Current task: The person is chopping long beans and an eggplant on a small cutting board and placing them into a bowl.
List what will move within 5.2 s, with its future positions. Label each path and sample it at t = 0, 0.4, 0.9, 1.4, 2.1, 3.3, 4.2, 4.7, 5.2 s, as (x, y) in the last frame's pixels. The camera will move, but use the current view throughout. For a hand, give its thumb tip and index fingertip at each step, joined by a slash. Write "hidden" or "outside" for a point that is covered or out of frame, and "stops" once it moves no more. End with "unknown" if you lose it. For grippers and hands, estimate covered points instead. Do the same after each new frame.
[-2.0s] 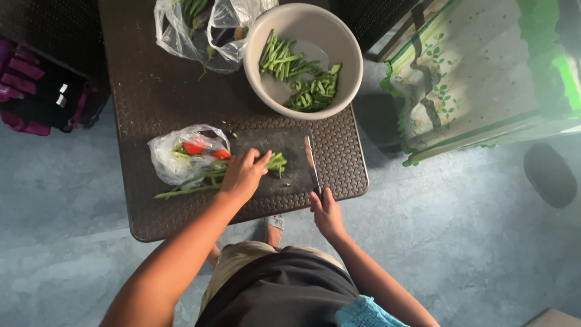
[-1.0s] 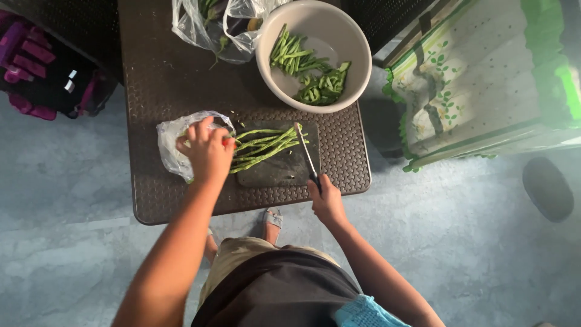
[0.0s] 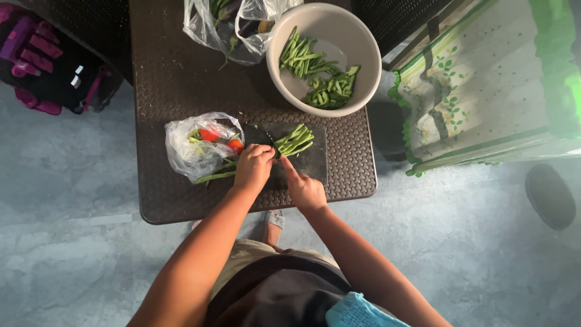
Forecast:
kitchen knife with black handle: (275, 147) (291, 171) (340, 173) (352, 169) (337, 170) (299, 169) (305, 164) (308, 167) (326, 166)
bunch of long green beans: (259, 154) (263, 156) (249, 156) (249, 156) (269, 162) (286, 165) (280, 155) (279, 163) (279, 166)
left hand: (272, 160)/(273, 152) (274, 159)/(272, 150) (300, 153)/(293, 129) (322, 127)/(316, 115) (264, 179)/(275, 146) (286, 168)/(285, 165) (279, 160)/(278, 157) (260, 152)/(263, 149) (302, 167)/(300, 167)
right hand: (290, 180)/(285, 158) (308, 203)/(302, 180) (345, 206)/(348, 185) (352, 200)/(358, 180) (343, 200)/(346, 180) (313, 200)/(310, 179) (319, 191)/(314, 171) (318, 197)/(318, 175) (330, 195)/(335, 175)

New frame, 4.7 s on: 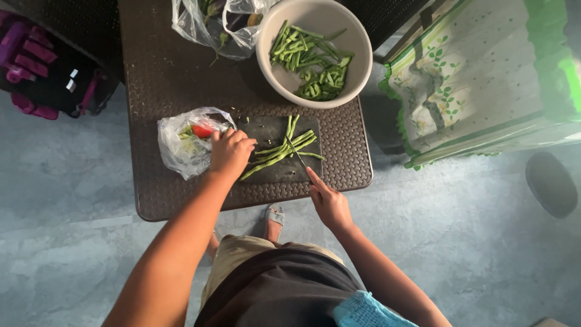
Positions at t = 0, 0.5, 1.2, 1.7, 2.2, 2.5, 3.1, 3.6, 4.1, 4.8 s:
kitchen knife with black handle: (300, 159) (318, 158) (312, 160) (296, 164) (285, 162) (276, 166) (272, 169) (287, 168) (338, 163) (354, 163)
bunch of long green beans: (271, 156) (271, 160) (272, 158) (273, 155) (273, 154) (267, 157) (264, 159) (265, 158) (288, 142) (256, 161)
left hand: (251, 146)/(254, 143) (293, 160)/(292, 160) (205, 132)/(207, 132) (263, 163)/(258, 157) (268, 162)/(265, 145) (265, 170)/(257, 151) (262, 167)/(259, 164) (265, 166)/(256, 151) (283, 153)/(275, 136) (323, 152)/(304, 121)
right hand: (310, 189)/(309, 167) (322, 187)/(327, 166) (319, 191)/(321, 169) (308, 195)/(306, 174) (297, 193)/(295, 172) (289, 195)/(286, 173) (290, 197)/(281, 177) (299, 193)/(295, 173) (341, 193)/(346, 174) (354, 195)/(361, 175)

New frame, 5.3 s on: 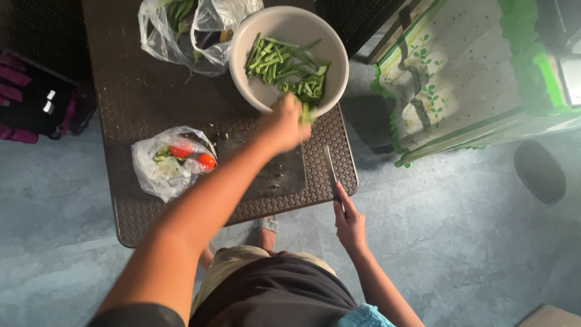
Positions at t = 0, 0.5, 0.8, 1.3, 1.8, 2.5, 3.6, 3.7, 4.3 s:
kitchen knife with black handle: (332, 173) (316, 175) (280, 182) (268, 184) (269, 184) (258, 185) (314, 177) (315, 176) (325, 177)
bunch of long green beans: (231, 178) (231, 178) (235, 181) (261, 175) (262, 174) (264, 175) (270, 170) (271, 169) (260, 70)
left hand: (305, 124)/(296, 104) (238, 154)/(234, 149) (228, 189)/(226, 183) (250, 184)/(243, 175) (255, 179)/(250, 173) (252, 181)/(248, 180) (263, 172)/(262, 169) (262, 171)/(260, 168) (265, 100)/(268, 92)
right hand: (334, 203)/(339, 183) (323, 207)/(325, 185) (296, 214)/(294, 192) (284, 214)/(279, 192) (283, 214)/(277, 193) (278, 215)/(267, 195) (319, 209)/(323, 188) (320, 210)/(324, 189) (325, 210)/(331, 189)

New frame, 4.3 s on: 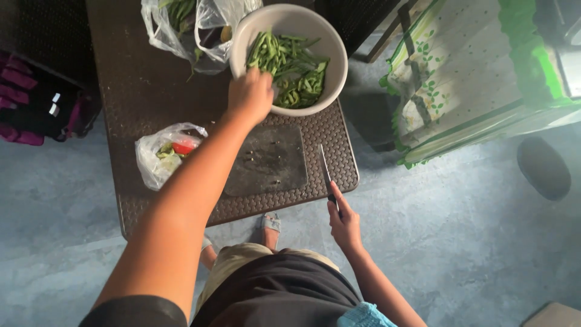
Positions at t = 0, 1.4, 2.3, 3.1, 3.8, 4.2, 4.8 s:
kitchen knife with black handle: (327, 173) (298, 106) (287, 145) (269, 177) (264, 173) (265, 178) (299, 166)
purple eggplant: (213, 37) (192, 45) (208, 156) (247, 165) (247, 163) (246, 164) (265, 160)
left hand: (265, 99)/(267, 91) (202, 51)/(193, 41) (214, 149)/(214, 135) (248, 171)/(248, 159) (244, 174)/(245, 162) (244, 168)/(241, 159) (265, 168)/(264, 155)
right hand: (328, 206)/(334, 184) (295, 123)/(294, 118) (296, 171)/(296, 162) (284, 206)/(279, 184) (276, 199)/(269, 178) (280, 202)/(274, 183) (301, 193)/(305, 180)

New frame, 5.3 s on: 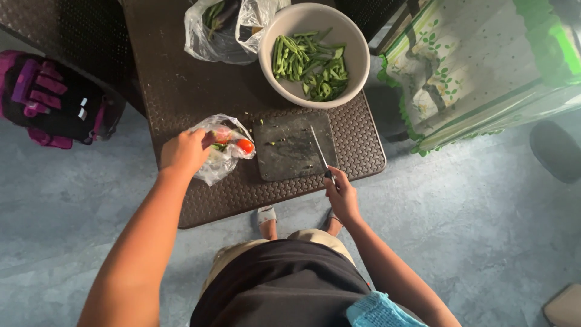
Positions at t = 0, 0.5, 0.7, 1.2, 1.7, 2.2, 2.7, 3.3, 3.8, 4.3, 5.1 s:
kitchen knife with black handle: (321, 155) (319, 152) (312, 155) (299, 155) (301, 157) (297, 158) (286, 148) (293, 158) (297, 157) (287, 155) (280, 152)
purple eggplant: (207, 139) (287, 148) (290, 147) (285, 150) (285, 151) (287, 152) (291, 152) (295, 149) (303, 145) stops
left hand: (205, 149)/(201, 138) (287, 163)/(288, 140) (283, 163)/(282, 143) (276, 158)/(273, 144) (276, 159)/(274, 148) (278, 158)/(274, 148) (279, 159)/(275, 151) (274, 158)/(273, 145) (273, 143)/(269, 139) (272, 143)/(271, 142) (281, 154)/(279, 133)
right hand: (325, 180)/(327, 167) (324, 176)/(325, 169) (319, 181)/(322, 172) (313, 182)/(309, 164) (317, 186)/(312, 166) (314, 188)/(307, 168) (303, 178)/(295, 159) (309, 185)/(305, 166) (306, 184)/(303, 164) (300, 182)/(295, 161) (294, 180)/(285, 159)

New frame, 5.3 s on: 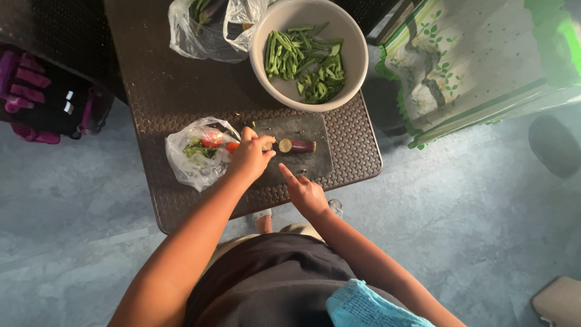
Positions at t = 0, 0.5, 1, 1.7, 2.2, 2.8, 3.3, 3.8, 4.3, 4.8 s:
kitchen knife with black handle: (276, 159) (278, 162) (275, 162) (305, 186) (296, 159) (305, 162) (296, 163) (295, 162) (308, 158) (309, 158)
purple eggplant: (300, 146) (300, 146) (300, 146) (287, 136) (277, 145) (276, 145) (267, 147) (265, 146) (276, 146) (281, 145)
cut eggplant half: (265, 146) (264, 139) (288, 86) (301, 71) stops
left hand: (274, 155)/(273, 142) (265, 142)/(264, 135) (281, 83)/(285, 72) (289, 146)/(294, 131) (270, 144)/(268, 132) (263, 147)/(252, 132) (267, 154)/(256, 138) (193, 150)/(193, 143) (277, 153)/(281, 131) (290, 150)/(284, 143)
right hand: (292, 187)/(282, 165) (295, 190)/(286, 169) (297, 194)/(289, 173) (327, 207)/(322, 190) (308, 186)/(306, 166) (313, 186)/(316, 171) (305, 184)/(306, 169) (304, 183)/(305, 169) (316, 182)/(319, 170) (314, 186)/(319, 166)

